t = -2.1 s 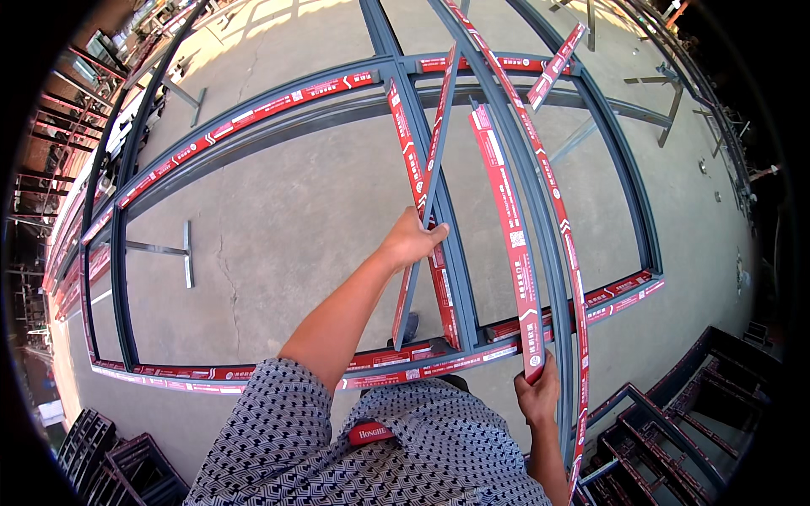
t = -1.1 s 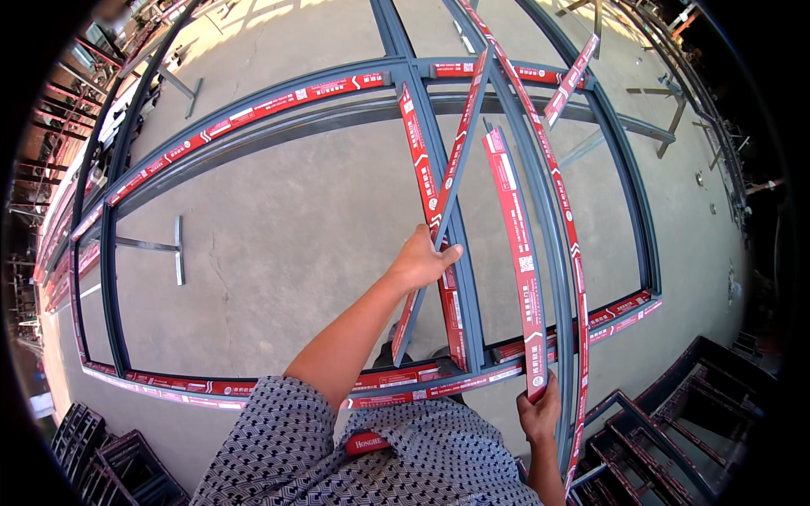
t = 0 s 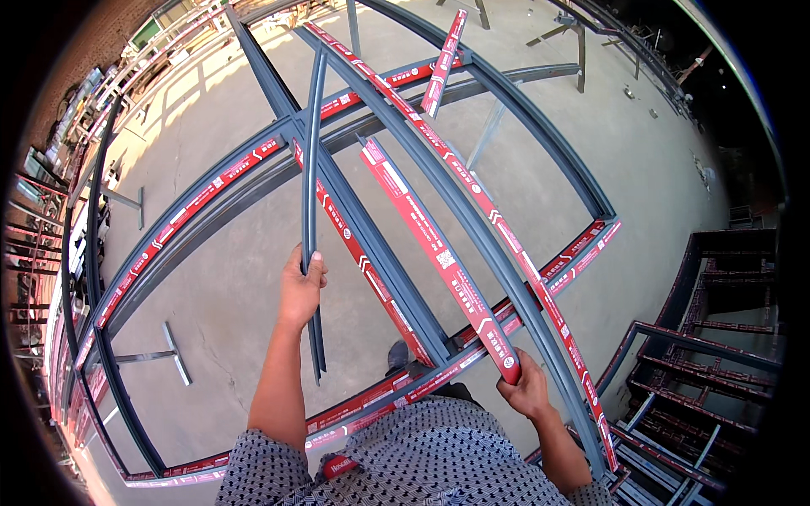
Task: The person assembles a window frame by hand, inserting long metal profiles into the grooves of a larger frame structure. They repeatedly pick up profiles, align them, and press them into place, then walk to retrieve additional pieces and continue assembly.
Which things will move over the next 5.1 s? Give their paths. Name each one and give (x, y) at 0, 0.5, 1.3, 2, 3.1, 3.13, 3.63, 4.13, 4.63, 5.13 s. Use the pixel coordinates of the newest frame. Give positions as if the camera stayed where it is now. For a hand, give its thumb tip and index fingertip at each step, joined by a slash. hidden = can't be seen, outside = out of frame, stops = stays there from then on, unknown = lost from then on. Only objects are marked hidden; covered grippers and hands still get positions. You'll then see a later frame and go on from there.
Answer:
grey metal profile strip with red film: (309, 215) (316, 178) (398, 244) (400, 224) (376, 246) stops
grey metal profile strip with red film and loose film end: (444, 259) (599, 220) (706, 251) (527, 223) (530, 257) (533, 264) (530, 275) (527, 284) (520, 290) (514, 292)
grey metal profile strip with red film: (453, 254) (589, 219) (698, 250) (537, 223) (542, 257) (544, 263) hidden hidden hidden hidden
left hand: (320, 251)/(321, 250) (323, 226)/(315, 212) (368, 234)/(395, 226) (372, 202)/(386, 204) (344, 189)/(345, 188) (348, 191)/(346, 188) (388, 228)/(367, 226) stops
right hand: (504, 381)/(513, 348) (547, 378)/(554, 353) (610, 381)/(628, 357) (528, 381)/(541, 361) (521, 380)/(536, 356) (521, 381)/(536, 355) (516, 386)/(532, 361) (513, 392)/(531, 365) (511, 396)/(530, 368) (512, 405)/(532, 377)

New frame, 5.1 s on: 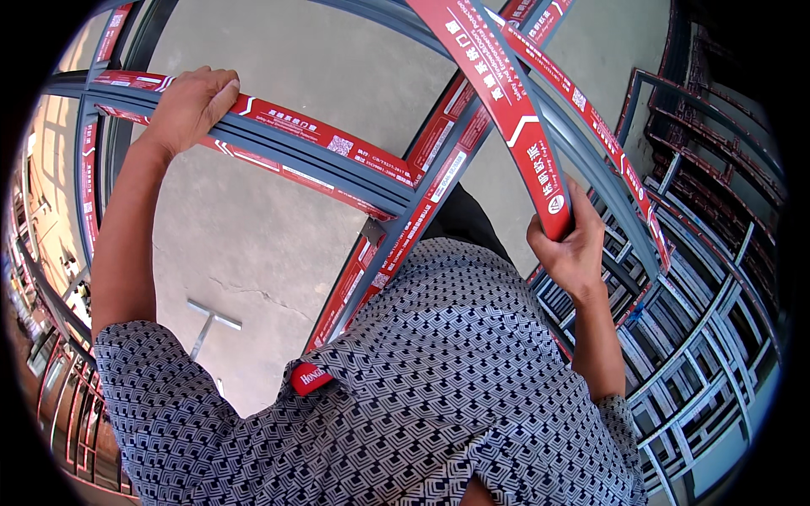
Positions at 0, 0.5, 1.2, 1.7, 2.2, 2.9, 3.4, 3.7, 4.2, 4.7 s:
grey metal profile strip with red film: (244, 106) (225, 109) (158, 231) hidden hidden hidden hidden hidden hidden hidden
grey metal profile strip with red film and loose film end: (475, 53) (392, 1) (206, 328) (224, 409) (255, 459) (253, 458) (226, 441) (211, 415) (213, 406) (212, 402)
grey metal profile strip with red film: hidden outside (212, 276) (191, 366) (223, 436) (219, 441) (194, 404) (192, 387) (203, 395) (207, 408)
left hand: (237, 81)/(225, 91) (231, 81)/(229, 70) (236, 323)/(246, 291) (239, 397)/(240, 383) (258, 455)/(256, 440) (249, 461)/(241, 445) (214, 439)/(224, 432) (204, 416)/(214, 405) (201, 405)/(213, 393) (197, 402)/(208, 391)
right hand: (536, 225)/(552, 174) (511, 219)/(513, 174) (390, 303)/(377, 278) (325, 385)/(309, 348) (302, 430)/(295, 424) (271, 440)/(267, 435) (247, 417)/(244, 412) (252, 411)/(251, 404) (262, 420)/(261, 414) (251, 424)/(251, 416)

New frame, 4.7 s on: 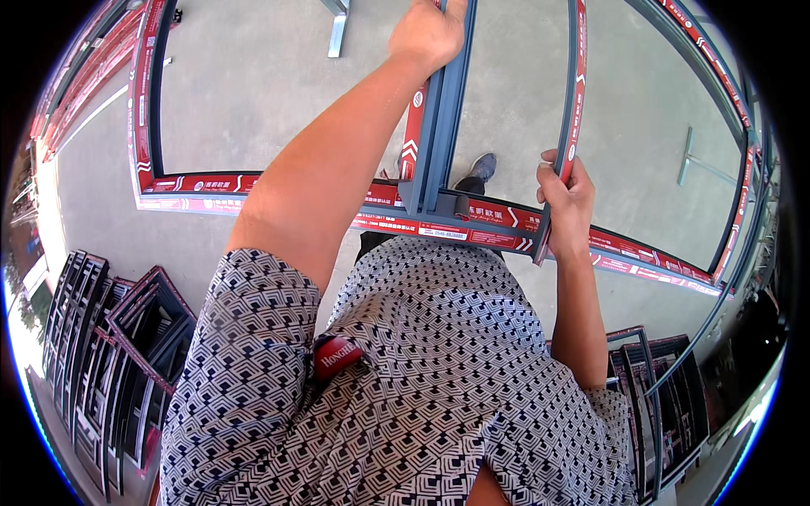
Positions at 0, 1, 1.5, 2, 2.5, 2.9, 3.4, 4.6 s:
grey metal profile strip with red film and loose film end: (432, 25) (432, 76) (440, 9) (442, 8) (433, 8) outside (425, 16) (420, 24)
grey metal profile strip with red film: (577, 70) (510, 57) (496, 21) (481, 14) (528, 6) (506, 9) (526, 69) (469, 30)
left hand: outside/(430, 17) outside/(437, 5) outside/(440, 17) outside/(442, 17) outside/(426, 10) (461, 13)/outside (449, 82)/(413, 72) (428, 104)/(401, 81)
right hand: (543, 165)/(543, 159) (475, 102)/(477, 99) (461, 104)/(462, 103) (451, 101)/(460, 107) (520, 117)/(541, 116) (572, 156)/(591, 151) (664, 107)/(682, 84) (444, 48)/(456, 47)

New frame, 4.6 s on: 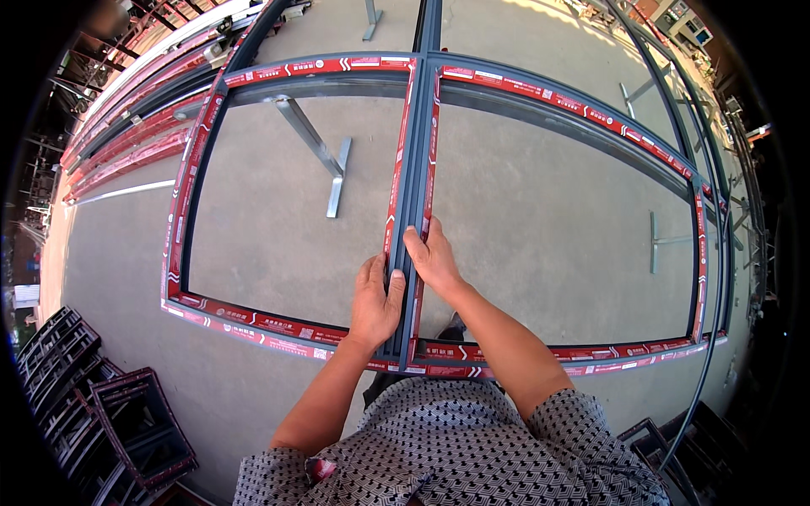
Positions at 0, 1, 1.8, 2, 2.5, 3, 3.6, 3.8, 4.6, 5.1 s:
grey metal profile strip with red film and loose film end: (392, 209) (393, 214) (395, 200) (396, 199) (396, 198) (394, 199) (396, 166) (397, 164) (391, 199) (389, 202)
grey metal profile strip with red film: (428, 209) (424, 208) (424, 200) (424, 200) (425, 200) (422, 200) (420, 175) (421, 178) (418, 201) (418, 204)
left hand: (399, 273)/(380, 254) (416, 284)/(378, 250) (419, 282)/(377, 248) (420, 280)/(378, 247) (420, 281)/(377, 249) (419, 282)/(376, 248) stops
right hand: (410, 227)/(421, 223) (405, 220)/(423, 217) (406, 223)/(427, 216) (408, 223)/(423, 218) (408, 226)/(426, 217) (405, 225)/(426, 218) (395, 232)/(418, 229) (394, 235)/(416, 234) stops

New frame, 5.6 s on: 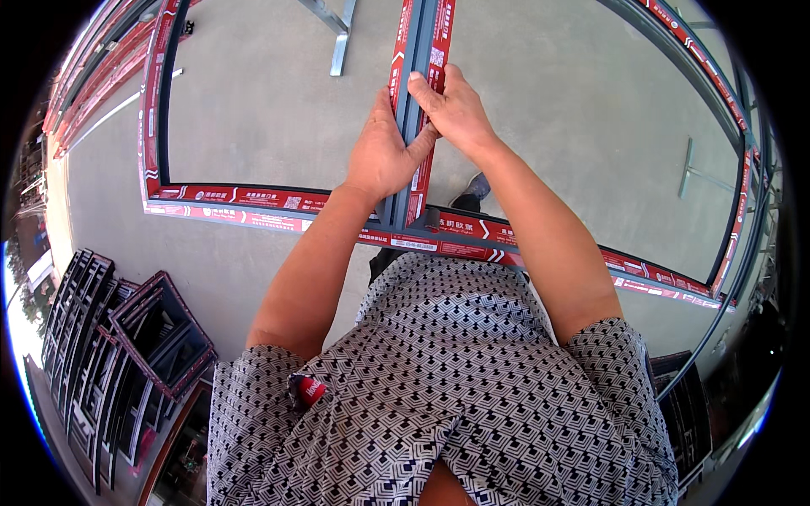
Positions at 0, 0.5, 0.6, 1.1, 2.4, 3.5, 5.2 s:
grey metal profile strip with red film and loose film end: (399, 57) (387, 52) (395, 22) outside outside outside outside
grey metal profile strip with red film: (438, 54) (429, 49) (437, 25) outside outside outside (434, 1)
left hand: (436, 129)/(385, 89) (441, 138)/(387, 94) (440, 138)/(386, 94) (432, 146)/(371, 99) (426, 153)/(373, 90) (428, 147)/(373, 88) (429, 131)/(379, 78)
right hand: (409, 76)/(432, 82) (414, 77)/(436, 82) (417, 78)/(438, 83) outside outside outside outside

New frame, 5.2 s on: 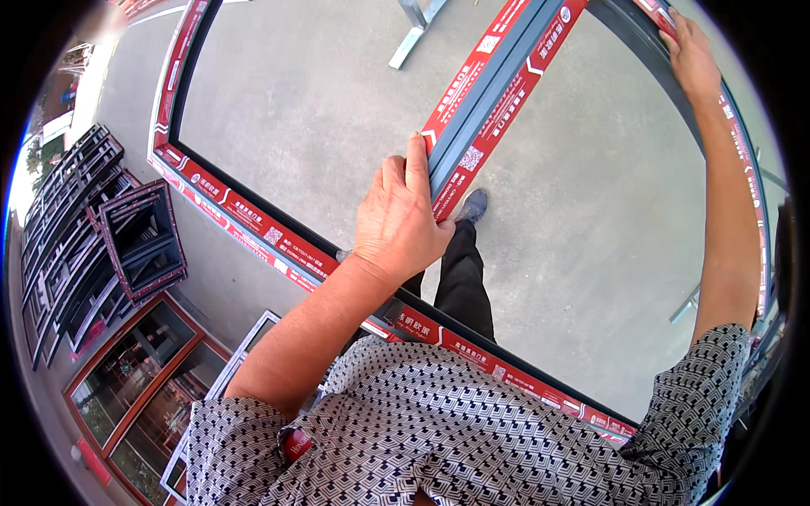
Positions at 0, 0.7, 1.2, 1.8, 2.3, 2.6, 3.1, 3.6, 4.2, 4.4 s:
grey metal profile strip with red film and loose film end: (458, 89) (469, 63) (468, 64) (281, 67) (184, 151) (185, 141) (172, 153) stops
grey metal profile strip with red film: (500, 116) (501, 93) (505, 92) (328, 63) (197, 143) (198, 133) (186, 146) stops
left hand: (440, 214)/(410, 135) (433, 219)/(392, 133) (432, 218)/(388, 134) (336, 189)/(282, 127) (227, 166)/(189, 164) (225, 146)/(195, 157) (235, 153)/(197, 148) (449, 244)/(420, 210) (702, 135)/(668, 113) (706, 77)/(665, 65)
right hand: (671, 28)/(673, 7) (630, 37)/(651, 28) (520, 43)/(520, 53) (425, 128)/(428, 119) (491, 247)/(494, 242) (501, 286)/(506, 279) (525, 333)/(529, 326) (586, 387)/(590, 383) (601, 391)/(604, 387) (622, 379)/(625, 376)

